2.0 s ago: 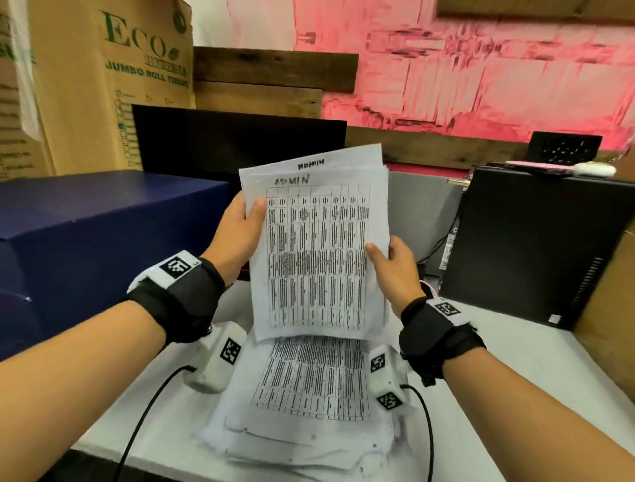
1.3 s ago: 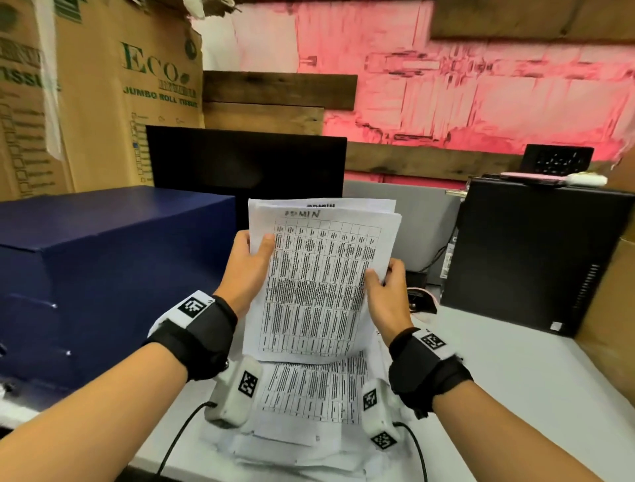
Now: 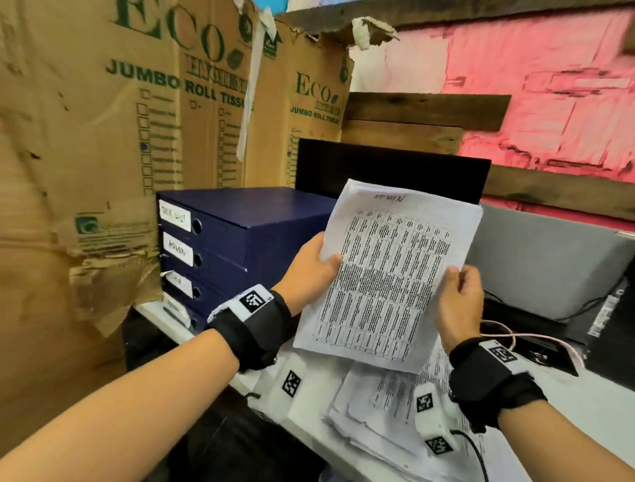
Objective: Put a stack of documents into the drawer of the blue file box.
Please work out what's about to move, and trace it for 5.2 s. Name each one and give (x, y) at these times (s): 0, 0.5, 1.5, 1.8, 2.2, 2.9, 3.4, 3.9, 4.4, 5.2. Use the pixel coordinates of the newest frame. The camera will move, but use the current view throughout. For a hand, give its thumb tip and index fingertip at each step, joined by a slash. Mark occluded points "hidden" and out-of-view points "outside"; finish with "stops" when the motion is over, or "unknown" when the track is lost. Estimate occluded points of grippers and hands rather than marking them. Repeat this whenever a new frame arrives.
document stack marked ADMIN in black: (387, 278) (314, 284) (294, 245) (213, 199) (131, 199) (86, 274) (99, 278) (130, 259) (152, 266) (186, 269)
blue drawer labeled ADMIN: (198, 262) (198, 262) (173, 269) (108, 325) (103, 326) (103, 326) (103, 326) (103, 326) (103, 326) (154, 294)
left hand: (336, 251)/(342, 237) (191, 259)/(203, 260) (169, 269)/(177, 279) (59, 265)/(80, 298) outside/(11, 257) outside outside (76, 255)/(69, 255) (90, 268)/(74, 257) (71, 281)/(82, 258)
right hand: (450, 265)/(442, 271) (375, 257)/(369, 261) (359, 232)/(355, 239) (288, 191)/(282, 204) (224, 182)/(218, 193) (170, 272)/(167, 277) (202, 266)/(214, 273) (81, 305)/(70, 293) (69, 303)/(95, 330) (214, 208)/(224, 221)

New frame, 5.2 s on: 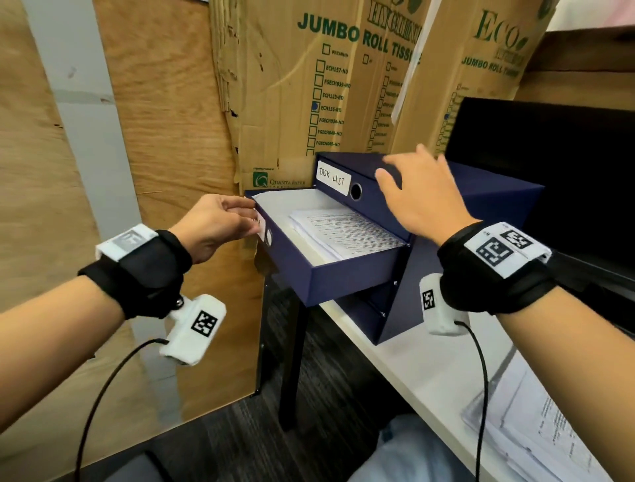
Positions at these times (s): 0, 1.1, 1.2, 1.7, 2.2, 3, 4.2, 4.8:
blue drawer labeled ADMIN: (317, 253) (356, 238) stops
document stack marked ADMIN in red: (556, 422) (556, 422) (556, 422) (556, 422) (556, 422) outside outside outside
left hand: (250, 228)/(256, 209) (452, 217)/(490, 172) (513, 241)/(564, 203) (558, 288)/(590, 288) (551, 326)/(564, 315) (565, 350)/(570, 348) (557, 335)/(561, 333) (567, 338)/(555, 341)
right hand: (382, 174)/(385, 189) (510, 212)/(509, 200) (573, 237)/(571, 223) outside (607, 374)/(619, 359) (620, 378)/(603, 359) outside (598, 362)/(593, 363)

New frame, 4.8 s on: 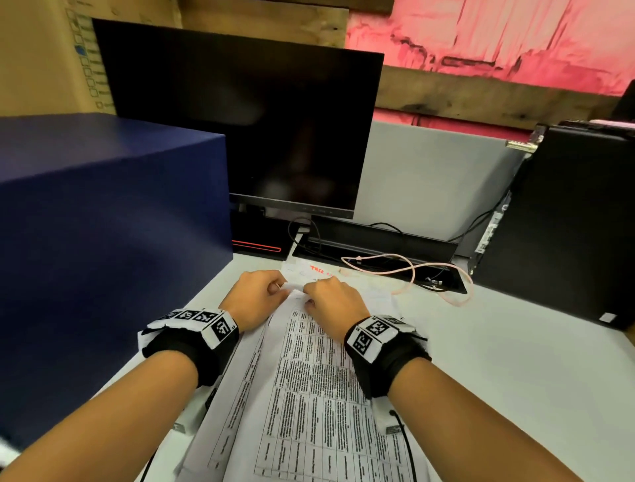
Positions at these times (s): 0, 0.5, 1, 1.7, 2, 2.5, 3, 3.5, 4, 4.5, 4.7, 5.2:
document stack marked ADMIN in red: (317, 388) (322, 392) (323, 393) (323, 396) (324, 395) (320, 385) (357, 327) (354, 296) (362, 289) (370, 306) (371, 310) (384, 308)
left hand: (288, 287)/(280, 296) (299, 290)/(279, 314) (278, 291)/(280, 279) (292, 302)/(275, 308) (307, 293)/(272, 311) (289, 300)/(288, 274) (282, 204)/(291, 199) (268, 209)/(273, 209) (276, 239)/(288, 234) (290, 186)/(292, 198) (295, 146)/(305, 166) (272, 136)/(290, 145)
right hand: (312, 299)/(312, 300) (318, 306)/(313, 289) (323, 317)/(320, 315) (301, 319)/(321, 315) (316, 312)/(321, 309) (308, 284)/(325, 258) (421, 216)/(410, 217) (423, 209)/(409, 222) (433, 243)/(419, 252) (433, 262)/(420, 275) (438, 251)/(425, 268) (448, 229)/(439, 237)

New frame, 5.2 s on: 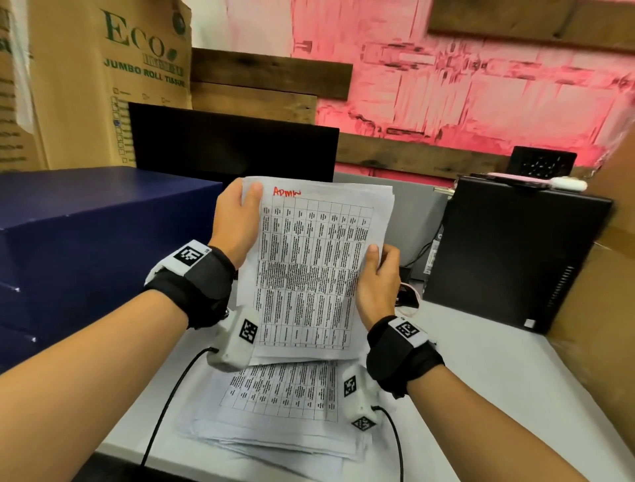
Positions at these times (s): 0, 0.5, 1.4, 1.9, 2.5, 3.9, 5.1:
blue drawer labeled ADMIN: (15, 308) (15, 308) (15, 308) outside outside outside outside
document stack marked ADMIN in red: (312, 271) (308, 274) (185, 300) (124, 306) (91, 301) outside outside
left hand: (256, 184)/(267, 190) (257, 206)/(266, 212) (72, 210)/(81, 221) outside outside unknown
right hand: (375, 244)/(371, 250) (369, 257)/(363, 271) (255, 247)/(249, 261) (192, 246)/(187, 264) (166, 240)/(160, 258) outside outside

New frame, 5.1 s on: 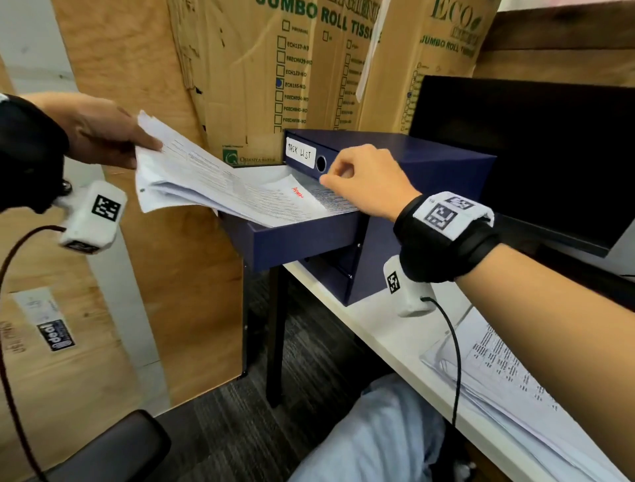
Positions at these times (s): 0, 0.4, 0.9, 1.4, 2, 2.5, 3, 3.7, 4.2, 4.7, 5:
blue drawer labeled ADMIN: (288, 227) (288, 227) (288, 227) (279, 218) (322, 200) (311, 201) (311, 201) hidden hidden hidden hidden
document stack marked ADMIN in red: (243, 189) (288, 194) (293, 199) (293, 199) hidden hidden hidden hidden hidden hidden hidden
document stack marked HR: (511, 383) (511, 383) (511, 383) (511, 383) (511, 383) (511, 383) (511, 383) (511, 383) (589, 331) (594, 329) (585, 335)
left hand: (160, 147)/(166, 153) (236, 172)/(247, 181) (220, 169)/(217, 166) (220, 195)/(217, 189) (323, 194)/(299, 181) (366, 160)/(355, 105) (501, 248)/(525, 231) (501, 280)/(501, 270) (513, 288)/(520, 291) (523, 276)/(519, 287) (494, 284)/(496, 267)
right hand: (321, 178)/(330, 187) (246, 228)/(224, 194) (276, 207)/(292, 232) (302, 159)/(299, 188) (363, 154)/(355, 147) (407, 156)/(399, 149) outside/(625, 252) (545, 321)/(558, 311) (549, 321)/(550, 293) (530, 309)/(547, 307) (524, 297)/(524, 295)

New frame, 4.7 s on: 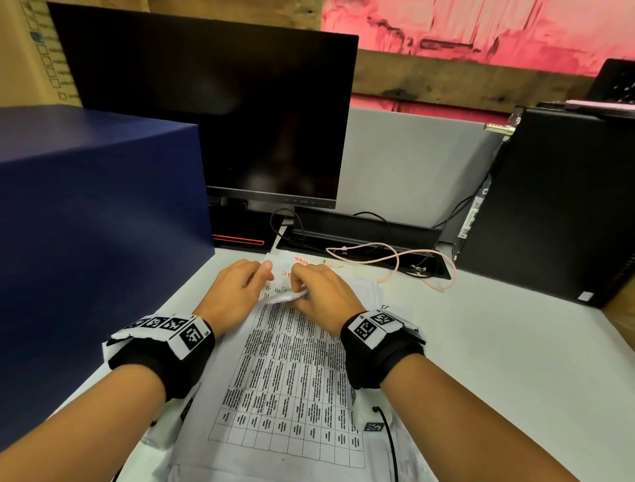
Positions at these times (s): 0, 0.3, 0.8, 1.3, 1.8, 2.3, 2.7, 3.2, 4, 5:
document stack marked HR: (288, 376) (289, 378) (291, 379) (289, 380) (291, 378) (292, 378) (289, 378) (288, 380) (289, 380) (291, 393)
left hand: (267, 265)/(270, 276) (250, 280)/(249, 257) (257, 292)/(257, 255) (258, 296)/(254, 267) (263, 290)/(259, 285) (280, 287)/(279, 298) (254, 284)/(248, 264) (258, 287)/(258, 272) (261, 282)/(248, 301) (286, 287)/(279, 295)
right hand: (282, 300)/(296, 291) (269, 294)/(270, 290) (280, 298)/(285, 302) (273, 314)/(288, 314) (277, 308)/(289, 309) (282, 294)/(288, 275) (280, 288)/(285, 284) (280, 303)/(287, 294) (287, 298)/(288, 291) (293, 293)/(295, 288)

